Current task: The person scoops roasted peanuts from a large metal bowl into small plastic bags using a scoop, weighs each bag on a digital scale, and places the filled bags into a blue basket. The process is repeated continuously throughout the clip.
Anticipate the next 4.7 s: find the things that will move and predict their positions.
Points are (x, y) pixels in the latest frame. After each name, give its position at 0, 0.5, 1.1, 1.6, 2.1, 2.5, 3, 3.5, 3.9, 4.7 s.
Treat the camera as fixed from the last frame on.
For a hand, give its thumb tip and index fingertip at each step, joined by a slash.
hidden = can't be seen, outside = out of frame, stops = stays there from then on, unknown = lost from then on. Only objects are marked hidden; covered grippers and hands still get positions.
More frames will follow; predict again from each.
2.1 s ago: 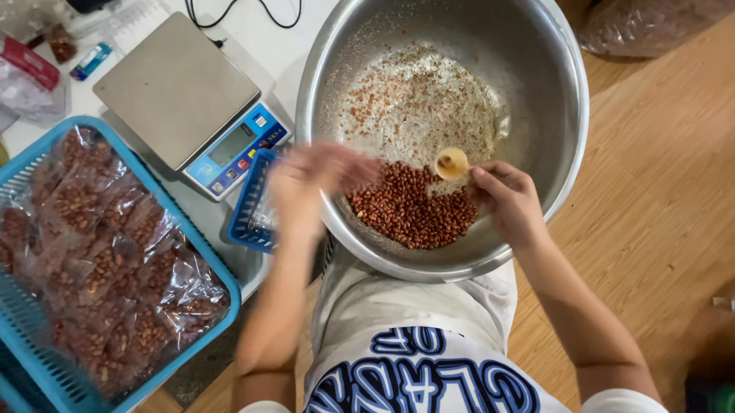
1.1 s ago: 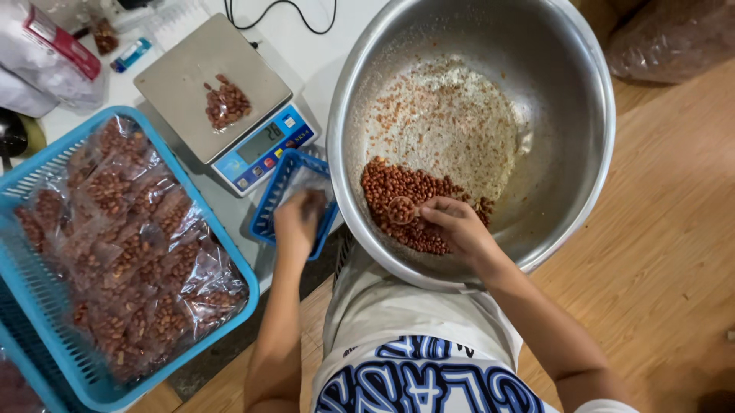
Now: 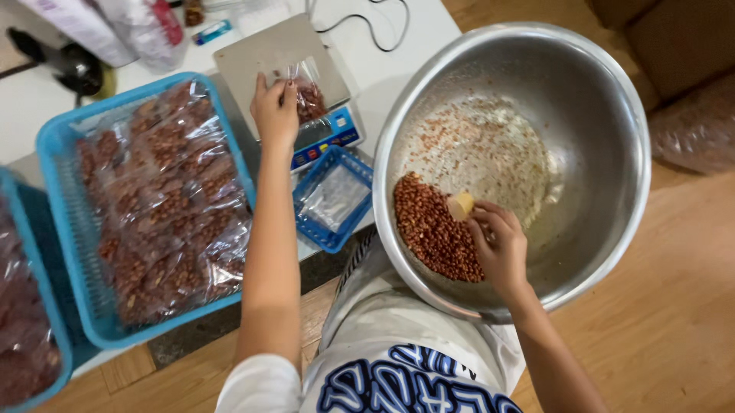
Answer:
small yellow scoop: (461, 206) (462, 215) (450, 201) (433, 209) (488, 193) (488, 200) (485, 208) (492, 210) (416, 233) (488, 196)
small clear peanut bag: (296, 98) (130, 66) hidden hidden hidden hidden hidden hidden hidden hidden
small clear peanut bag: (310, 101) (292, 90) (292, 90) (292, 90) (292, 90) (292, 90) (184, 52) hidden hidden hidden
small clear peanut bag: hidden hidden hidden (348, 186) (457, 224) (334, 116) (290, 86) stops
left hand: (289, 84)/(298, 84) (124, 53)/(113, 49) (361, 188)/(355, 184) (361, 186)/(350, 173) (463, 229)/(465, 202) (319, 92)/(319, 89) (161, 33)/(141, 23) (203, 119)/(186, 79) (354, 211)/(358, 199) (458, 230)/(457, 205)
right hand: (471, 220)/(470, 216) (473, 231)/(473, 224) (451, 215)/(452, 213) (455, 219)/(448, 222) (506, 221)/(502, 222) (511, 217)/(506, 215) (510, 223)/(504, 225) (497, 221)/(498, 219) (435, 235)/(435, 235) (505, 221)/(503, 220)

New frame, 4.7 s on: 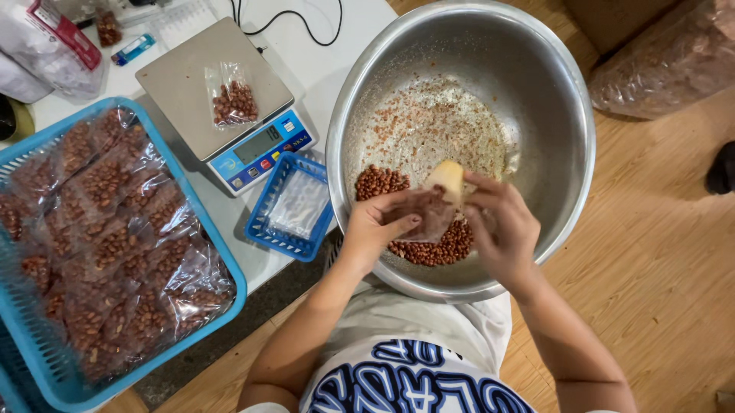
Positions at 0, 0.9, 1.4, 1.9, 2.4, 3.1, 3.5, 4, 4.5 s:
small yellow scoop: (447, 180) (394, 185) (377, 202) (399, 210) (402, 202) (393, 185) (433, 187) (408, 221) (421, 204)
small clear peanut bag: (232, 99) (187, 75) (374, 239) (32, 182) hidden hidden hidden hidden hidden
small clear peanut bag: (423, 216) (237, 100) (237, 100) (237, 100) (237, 100) (237, 100) (237, 100) (237, 100) (204, 93)
small clear peanut bag: hidden hidden hidden hidden hidden (366, 196) (413, 214) (265, 116) (236, 106)
left hand: (425, 218)/(420, 193) (186, 71)/(133, 51) (368, 235)/(368, 209) (59, 180)/(32, 163) (320, 223)/(316, 190) (360, 200)/(354, 187) (420, 217)/(413, 190) (244, 98)/(249, 97) (164, 98)/(169, 84)
right hand: (467, 202)/(465, 202) (408, 193)/(404, 188) (398, 223)/(395, 213) (415, 222)/(416, 219) (407, 213)/(406, 213) (420, 194)/(412, 197) (451, 211)/(448, 206) (425, 229)/(420, 224) (441, 223)/(438, 218)

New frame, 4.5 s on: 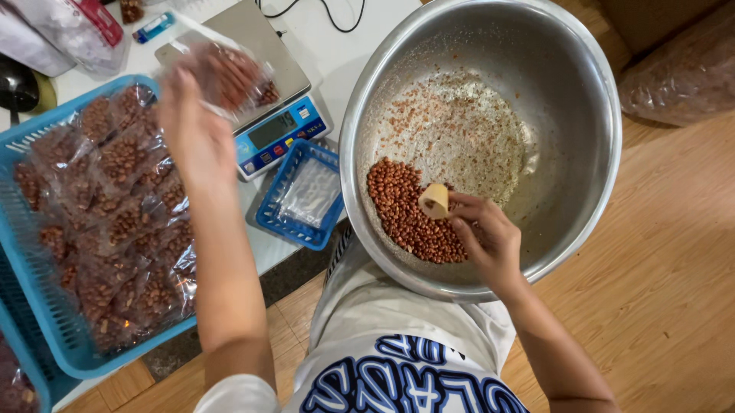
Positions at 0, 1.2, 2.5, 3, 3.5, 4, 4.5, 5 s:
small yellow scoop: (434, 201) (432, 187) (391, 202) (457, 165) (420, 192) (431, 191) (428, 182) (422, 207)
small clear peanut bag: (224, 75) (322, 220) hidden hidden hidden hidden hidden hidden
small clear peanut bag: (264, 92) (264, 92) (264, 92) (264, 92) (264, 92) (208, 57) (390, 248) (21, 222)
small clear peanut bag: hidden hidden (323, 187) (426, 196) (302, 110) (257, 83) stops
left hand: (184, 77)/(190, 63) (321, 201)/(335, 209) (316, 177)/(312, 176) (423, 208)/(420, 182) (273, 92)/(289, 90) (200, 50)/(129, 28) (388, 241)/(387, 211) (58, 218)/(19, 203)
right hand: (453, 221)/(450, 216) (452, 207)/(451, 201) (413, 204)/(405, 209) (480, 191)/(475, 189) (428, 200)/(430, 199) (446, 208)/(446, 202) (444, 210)/(443, 205) (439, 227)/(439, 221)

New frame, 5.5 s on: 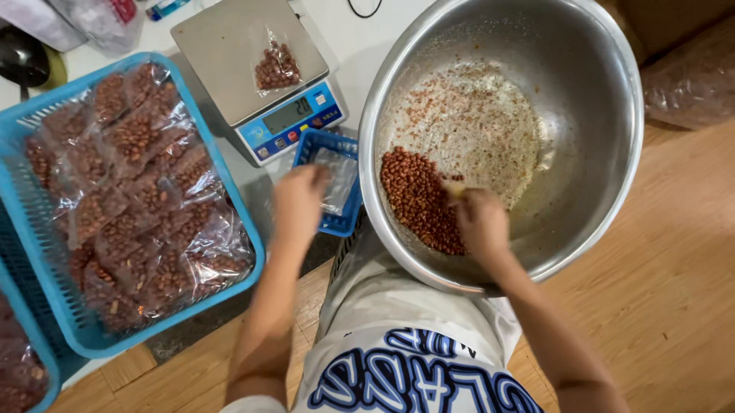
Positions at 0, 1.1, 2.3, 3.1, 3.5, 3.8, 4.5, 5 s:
small yellow scoop: (452, 189) (489, 172) (453, 173) (428, 201) (431, 205) (430, 208) (445, 206) (438, 211)
small clear peanut bag: (276, 63) (276, 63) (381, 169) (435, 248) (437, 253) (437, 255) (280, 64) (6, 160)
small clear peanut bag: hidden (455, 203) (279, 63) (279, 63) (279, 63) (279, 63) (275, 60) (7, 157)
left hand: (332, 175)/(328, 178) (454, 203)/(453, 177) (353, 144)/(359, 143) (435, 232)/(438, 227) (451, 237)/(459, 227) (439, 241)/(441, 234) (257, 45)/(261, 30) (2, 149)/outside
right hand: (458, 203)/(460, 201) (504, 202)/(504, 200) (468, 180)/(467, 178) (450, 205)/(444, 207) (455, 207)/(448, 209) (452, 212)/(446, 212) (466, 217)/(462, 213) (461, 220)/(457, 214)

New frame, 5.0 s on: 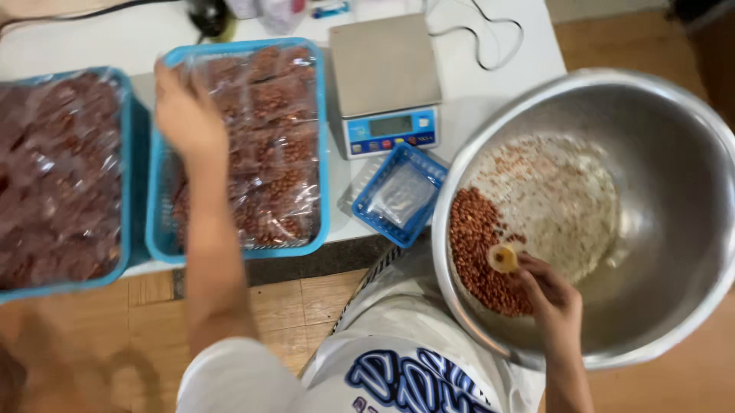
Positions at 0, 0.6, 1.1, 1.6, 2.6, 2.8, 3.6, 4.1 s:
small yellow scoop: (502, 258) (545, 292) (469, 244) (503, 237) (528, 210) (500, 184) (488, 259) (582, 226)
small clear peanut bag: hidden hidden hidden hidden (496, 191) (409, 80) (406, 69) (406, 69)
left hand: (191, 69)/(161, 55) (423, 210)/(431, 182) (411, 216)/(422, 208) (418, 180)/(423, 182) (509, 171)/(504, 174) (399, 57)/(399, 49) (418, 201)/(419, 198) (516, 243)/(521, 220)
right hand: (523, 275)/(519, 268) (548, 303)/(557, 310) (489, 254)/(481, 257) (523, 254)/(516, 255) (537, 223)/(538, 222) (511, 201)/(507, 196) (509, 268)/(501, 270) (596, 255)/(587, 255)

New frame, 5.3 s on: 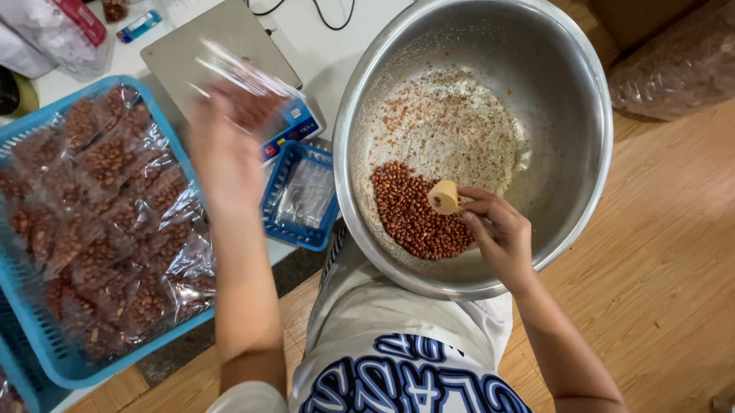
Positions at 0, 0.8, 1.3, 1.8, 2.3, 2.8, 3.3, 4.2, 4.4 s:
small yellow scoop: (444, 197) (422, 197) (489, 207) (395, 231) (440, 172) (445, 168) (423, 201) (426, 187) (437, 194)
small clear peanut bag: (243, 98) (214, 166) hidden hidden hidden hidden hidden hidden hidden
small clear peanut bag: hidden (237, 76) (237, 76) (237, 76) (237, 76) (237, 76) (200, 53) (364, 240) (115, 151)
small clear peanut bag: hidden hidden hidden hidden (406, 204) (378, 177) (239, 87) stops
left hand: (219, 101)/(220, 89) (247, 166)/(250, 163) (270, 159)/(247, 152) (327, 185)/(322, 182) (404, 216)/(396, 188) (385, 167)/(374, 168) (197, 54)/(187, 39) (367, 242)/(373, 229) (251, 202)/(263, 190)
right hand: (464, 215)/(460, 211) (444, 218)/(441, 209) (498, 213)/(502, 212) (414, 232)/(413, 230) (467, 188)/(459, 185) (458, 187)/(459, 186) (439, 219)/(437, 212) (443, 213)/(448, 208) (450, 214)/(452, 207)

